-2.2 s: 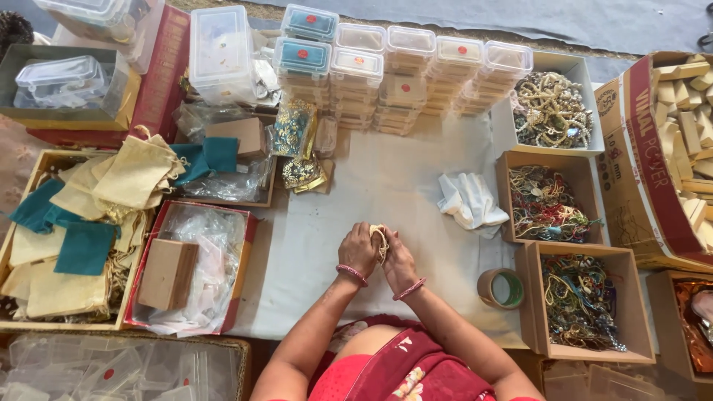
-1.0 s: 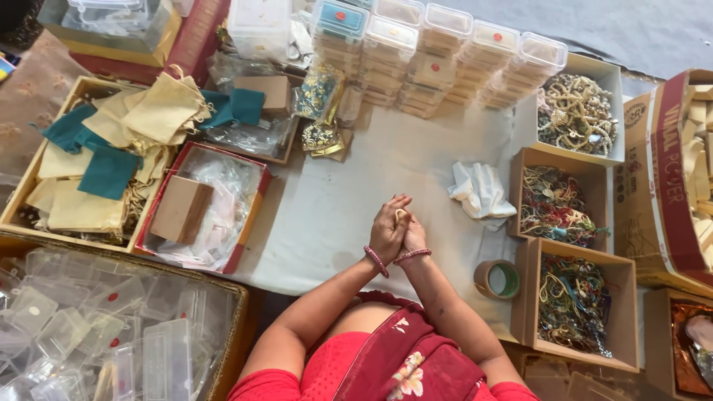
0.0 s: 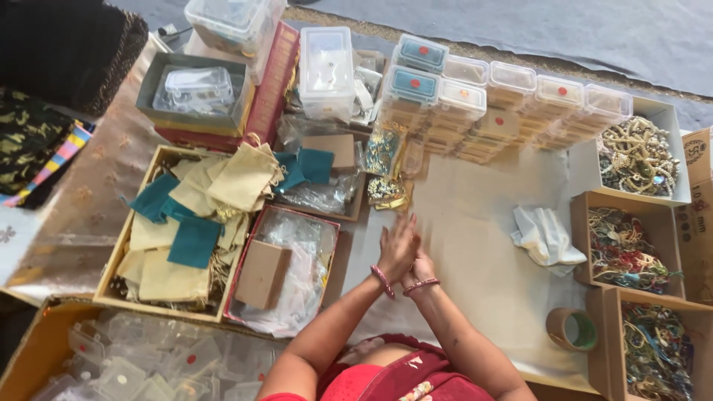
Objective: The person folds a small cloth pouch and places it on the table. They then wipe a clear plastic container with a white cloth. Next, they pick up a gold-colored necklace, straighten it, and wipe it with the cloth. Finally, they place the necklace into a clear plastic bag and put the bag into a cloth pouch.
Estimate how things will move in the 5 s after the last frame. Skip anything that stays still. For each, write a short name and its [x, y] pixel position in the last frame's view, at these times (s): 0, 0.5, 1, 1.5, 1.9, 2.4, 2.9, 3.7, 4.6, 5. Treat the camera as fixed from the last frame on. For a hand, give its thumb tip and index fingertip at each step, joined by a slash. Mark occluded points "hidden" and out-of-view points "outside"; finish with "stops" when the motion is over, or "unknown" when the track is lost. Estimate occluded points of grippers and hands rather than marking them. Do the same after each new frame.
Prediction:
gold bead necklace: [422, 258] [411, 256] [406, 259] [412, 264] [442, 276] [466, 290] [468, 287] [459, 282] [454, 273] [460, 271]
small clear plastic bag: hidden hidden hidden [392, 160] [444, 215] [452, 244] [448, 257] [421, 265] [430, 253] [445, 255]
left hand: [416, 235]/[410, 217] [309, 118]/[286, 87] [302, 109]/[299, 105] [379, 135]/[369, 126] [442, 216]/[429, 192] [441, 258]/[435, 236] [448, 294]/[451, 283] [438, 264]/[435, 270] [440, 271]/[453, 256] [454, 270]/[463, 249]
right hand: [414, 239]/[403, 230] [421, 242]/[408, 236] [415, 247]/[403, 241] [421, 250]/[409, 243] [454, 264]/[439, 254] [475, 275]/[460, 268] [475, 274]/[463, 269] [466, 271]/[454, 265] [463, 267]/[455, 260] [479, 262]/[464, 255]

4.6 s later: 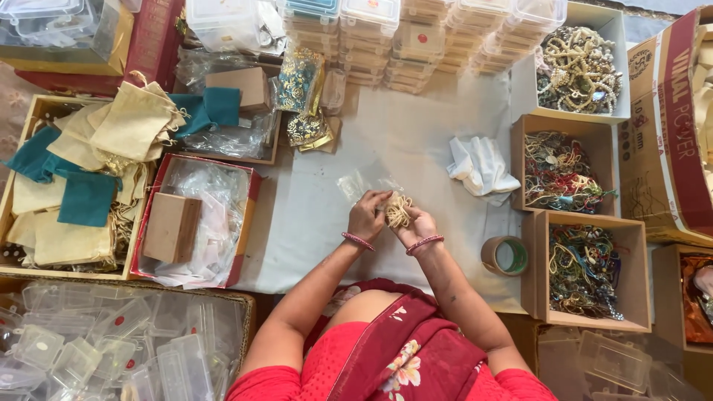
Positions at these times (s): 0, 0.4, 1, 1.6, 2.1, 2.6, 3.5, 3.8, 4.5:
gold bead necklace: [398, 211] [398, 206] [388, 200] [393, 201] [373, 209] [382, 207] stops
small clear plastic bag: [370, 192] [380, 190] [376, 192] [401, 197] [384, 203] [391, 204] [401, 201] [402, 193] [400, 208]
left hand: [378, 208]/[390, 192] [389, 204]/[396, 182] [376, 203]/[387, 179] [378, 195]/[359, 166] [372, 218]/[383, 199] [377, 211]/[387, 199] [379, 209]/[383, 199] [378, 202]/[381, 200] [373, 202]/[381, 193]
right hand: [407, 204]/[398, 197] [415, 194]/[401, 189] [408, 201]/[395, 192] [403, 195]/[409, 194] [401, 202]/[410, 201] [404, 211]/[414, 173] [420, 207]/[424, 184] [420, 209]/[418, 191] [421, 199]/[419, 200]

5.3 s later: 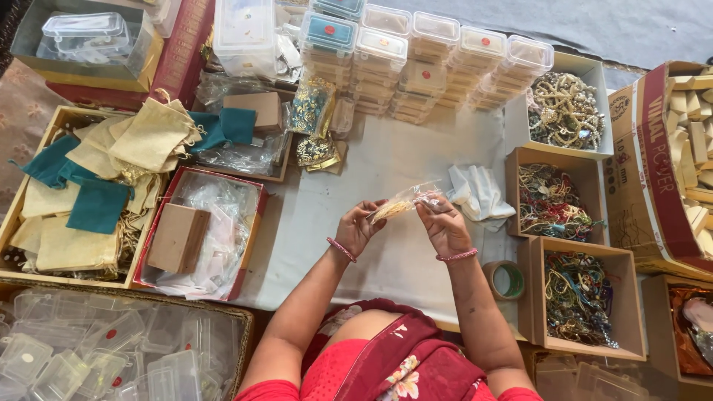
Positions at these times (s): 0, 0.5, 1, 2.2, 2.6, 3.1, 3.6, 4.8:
gold bead necklace: [392, 208] [404, 223] [410, 228] [391, 220] [389, 222] [379, 219] [388, 228] [400, 242]
small clear plastic bag: [405, 203] [411, 209] [417, 218] [391, 220] [389, 222] [380, 219] [388, 228] [401, 242]
cream drawstring cloth pouch: [153, 135] [153, 135] [153, 135] [153, 135] [153, 135] [153, 135] [174, 121] [368, 203]
left hand: [367, 210]/[372, 209] [402, 233]/[396, 226] [406, 233]/[395, 222] [395, 224]/[383, 194] [390, 227]/[386, 212] [260, 135]/[252, 127] [177, 98]/[153, 108] [382, 224]/[380, 221]
right hand: [436, 214]/[430, 195] [423, 199]/[434, 190] [421, 205]/[422, 200] [399, 229]/[396, 214] [388, 229]/[388, 206] [388, 213]/[387, 204] [397, 223]/[392, 215] [411, 237]/[408, 231]

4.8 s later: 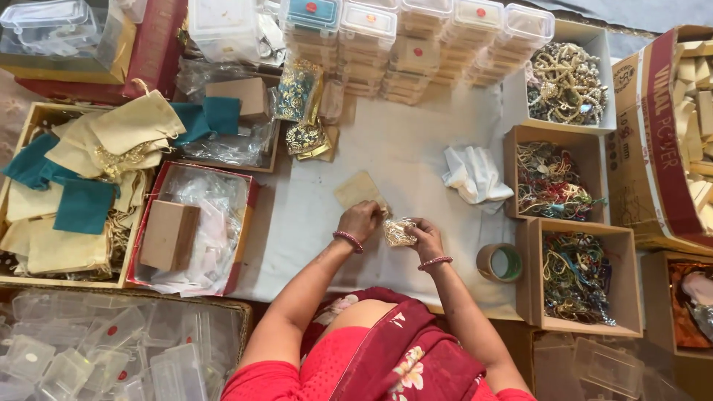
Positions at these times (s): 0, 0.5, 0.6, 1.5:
cream drawstring cloth pouch: [361, 195] [368, 200] [368, 201] [377, 196]
left hand: [378, 214]/[376, 211] [381, 223]/[391, 208] stops

